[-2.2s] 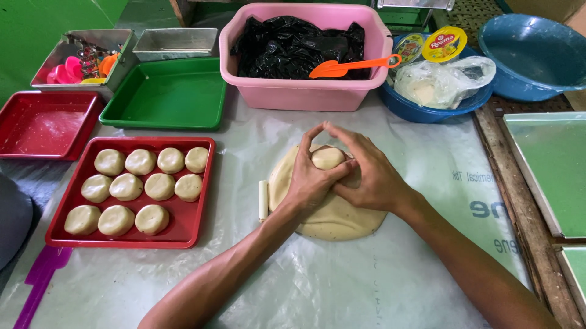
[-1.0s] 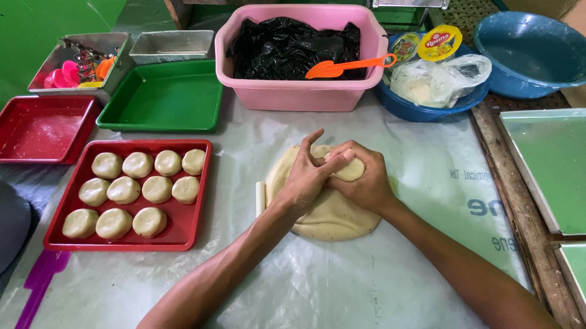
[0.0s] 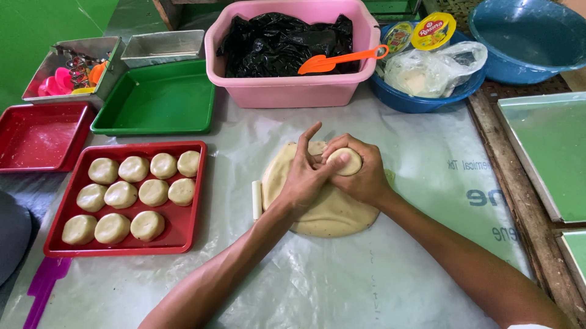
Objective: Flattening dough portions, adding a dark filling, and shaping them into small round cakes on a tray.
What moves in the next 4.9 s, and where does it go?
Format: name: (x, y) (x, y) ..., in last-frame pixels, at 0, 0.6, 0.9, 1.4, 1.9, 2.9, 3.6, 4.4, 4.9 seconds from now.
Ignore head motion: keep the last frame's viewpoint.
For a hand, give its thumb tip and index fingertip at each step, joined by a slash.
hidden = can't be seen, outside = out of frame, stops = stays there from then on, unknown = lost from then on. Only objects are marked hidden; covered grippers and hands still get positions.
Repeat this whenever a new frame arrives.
small round dough cake: (344, 161) (326, 154) (326, 150) (338, 150) (341, 157) (342, 161) (335, 154) (319, 155) (320, 163)
left hand: (344, 156)/(318, 125) (321, 141)/(312, 125) (326, 146)/(319, 126) (341, 161)/(312, 127) (345, 160)/(318, 123) (345, 156)/(319, 124) (338, 152)/(319, 127) (357, 169)/(338, 156) (354, 174)/(338, 160)
right hand: (321, 170)/(325, 157) (320, 169)/(315, 138) (313, 167)/(321, 135) (327, 155)/(331, 133) (317, 161)/(327, 137) (320, 162)/(322, 137) (323, 172)/(325, 137) (333, 156)/(315, 143) (332, 163)/(307, 152)

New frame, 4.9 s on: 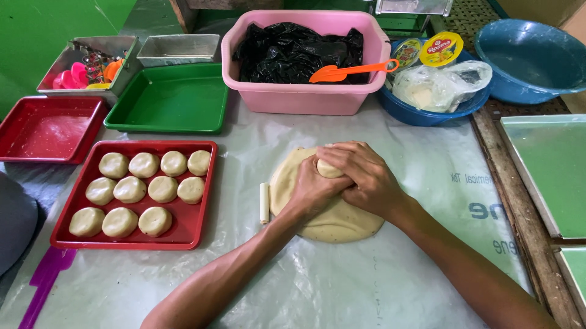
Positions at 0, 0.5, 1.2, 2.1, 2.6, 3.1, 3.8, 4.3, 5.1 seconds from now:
small round dough cake: (330, 167) (329, 166) (329, 166) (340, 164) (353, 169) (343, 162) (271, 140) (168, 237) (175, 242)
left hand: (362, 180)/(347, 166) (359, 178)/(346, 164) (358, 179)/(344, 165) (348, 161)/(327, 135) (354, 179)/(327, 137) (354, 170)/(315, 134) (325, 164)/(329, 161) (330, 177)/(327, 162) (335, 181)/(333, 167)
right hand: (342, 169)/(318, 155) (340, 165)/(317, 151) (341, 165)/(319, 152) (326, 177)/(330, 148) (332, 173)/(332, 164) (342, 176)/(330, 146) (275, 177)/(240, 135) (169, 250)/(152, 232) (167, 253)/(161, 241)

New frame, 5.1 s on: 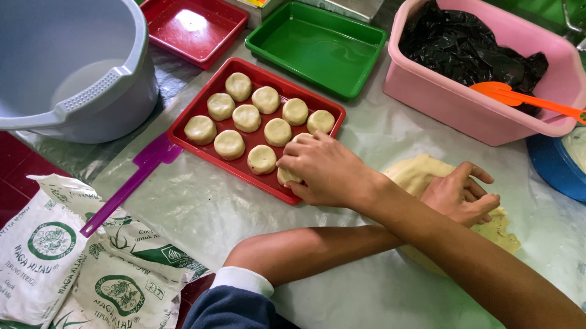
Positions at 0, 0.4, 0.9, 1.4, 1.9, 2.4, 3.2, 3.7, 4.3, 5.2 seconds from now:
small round dough cake: (288, 175) (338, 85) stops
red tray of dough cakes: (258, 128) (258, 128) (258, 128) (263, 122) (266, 128) (288, 130) (335, 111) (334, 87) (297, 64) (310, 57)
green plastic tray: (316, 49) (316, 49) (316, 49) (316, 49) (316, 49) (316, 49) (321, 30) (298, 90) (265, 176) (269, 169)
left hand: (493, 201)/(485, 185) (492, 200)/(483, 182) (435, 227)/(434, 225) (287, 163)/(275, 161) (279, 177)/(273, 183) (303, 239)/(299, 236) (318, 161)/(318, 156) (318, 146)/(325, 146) (284, 243)/(291, 233) (286, 238)/(297, 230)
right hand: (289, 182)/(287, 167) (292, 159)/(292, 147) (368, 114)/(367, 108) (325, 144)/(341, 136) (327, 141)/(326, 144) (362, 138)/(355, 133) (427, 123)/(423, 113) (421, 106)/(419, 99) (359, 65)/(358, 67) (355, 74)/(353, 88)

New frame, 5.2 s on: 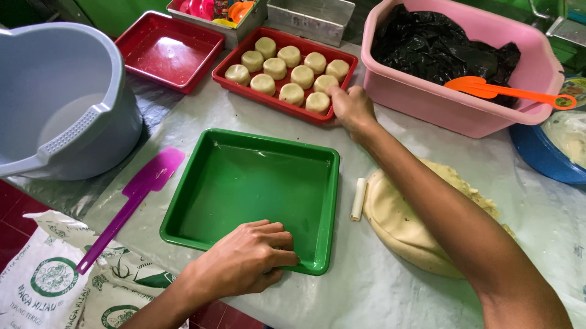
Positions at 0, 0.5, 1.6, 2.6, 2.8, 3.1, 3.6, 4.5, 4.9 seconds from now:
green plastic tray: (254, 199) (258, 194) (257, 161) (267, 155) stops
left hand: (277, 276)/(288, 266) (275, 269)/(294, 260) (270, 227)/(280, 225) (476, 261)/(488, 235) (522, 225)/(535, 208) (544, 203)/(518, 187) (552, 202)/(509, 183) (549, 207)/(497, 207) (536, 197)/(491, 213)
right hand: (331, 91)/(332, 104) (310, 115)/(313, 112) (374, 128)/(375, 124) (487, 204)/(487, 201) (466, 213)/(481, 201) (507, 204)/(498, 208) (498, 195)/(482, 204) (539, 183)/(510, 215) outside/(584, 208)

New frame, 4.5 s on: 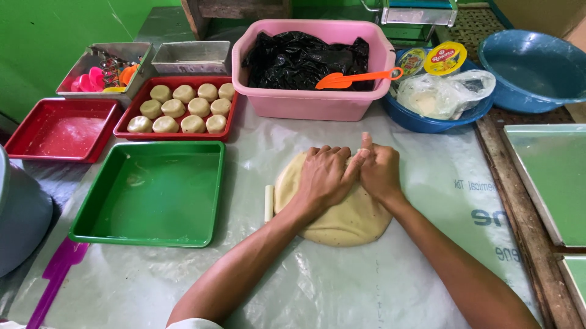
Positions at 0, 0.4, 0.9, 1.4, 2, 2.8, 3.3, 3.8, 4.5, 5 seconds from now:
handful of dough: hidden (393, 150) (331, 155) (315, 149) (318, 158) (324, 160) (325, 154) (318, 155) (339, 153) (350, 152)
left hand: (363, 155)/(346, 168) (356, 150)/(343, 174) (330, 136)/(335, 117) (331, 141)/(341, 126) (330, 139)/(332, 178) (333, 141)/(337, 173) (350, 148)/(348, 145) (334, 136)/(329, 174) (307, 133)/(345, 136) (290, 119)/(326, 125)
right hand: (366, 138)/(363, 170) (403, 110)/(391, 147) (345, 150)/(333, 135) (337, 159)/(339, 140) (339, 159)/(343, 166) (352, 150)/(351, 150) (336, 163)/(330, 161) (356, 153)/(353, 135) (337, 176)/(345, 130) (326, 131)/(343, 160)

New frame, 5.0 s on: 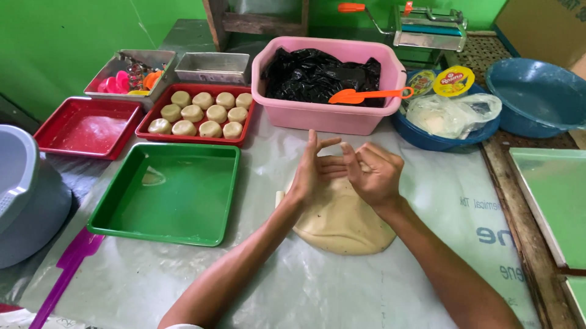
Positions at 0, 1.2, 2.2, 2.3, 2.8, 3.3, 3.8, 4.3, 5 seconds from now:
handful of dough: (365, 166) (329, 169) (332, 180) (332, 181) (331, 181) (330, 171) (331, 171) (332, 174) (339, 179)
left hand: (308, 132)/(341, 139) (354, 170)/(353, 157) (336, 159)/(341, 186) (338, 159)/(341, 186) (338, 158)/(342, 182) (351, 160)/(350, 156) (347, 164)/(355, 153) (351, 160)/(343, 191) (351, 183)/(346, 187)
right hand: (343, 145)/(357, 174) (340, 166)/(342, 135) (348, 183)/(348, 177) (350, 182)/(347, 180) (358, 185)/(353, 189) (352, 175)/(337, 169) (358, 165)/(355, 159) (357, 155)/(353, 156) (342, 182)/(338, 177)

